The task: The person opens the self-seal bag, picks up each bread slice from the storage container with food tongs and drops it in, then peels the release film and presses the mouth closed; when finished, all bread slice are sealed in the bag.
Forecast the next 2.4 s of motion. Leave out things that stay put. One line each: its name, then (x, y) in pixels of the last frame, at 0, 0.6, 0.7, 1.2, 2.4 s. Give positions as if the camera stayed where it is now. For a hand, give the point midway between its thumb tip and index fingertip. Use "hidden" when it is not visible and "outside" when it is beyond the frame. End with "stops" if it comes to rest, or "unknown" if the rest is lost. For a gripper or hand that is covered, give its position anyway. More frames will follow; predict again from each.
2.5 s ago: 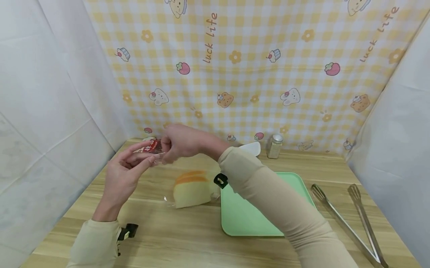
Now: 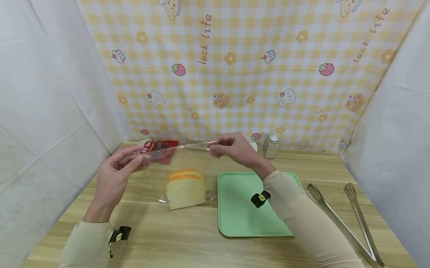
clear self-seal bag with bread slices: (183, 177) (184, 176) (184, 176) (182, 182) (185, 201)
left hand: (139, 153) (157, 180) (157, 182) (153, 174) (163, 185)
right hand: (207, 149) (207, 170) (207, 175) (208, 179) (211, 197)

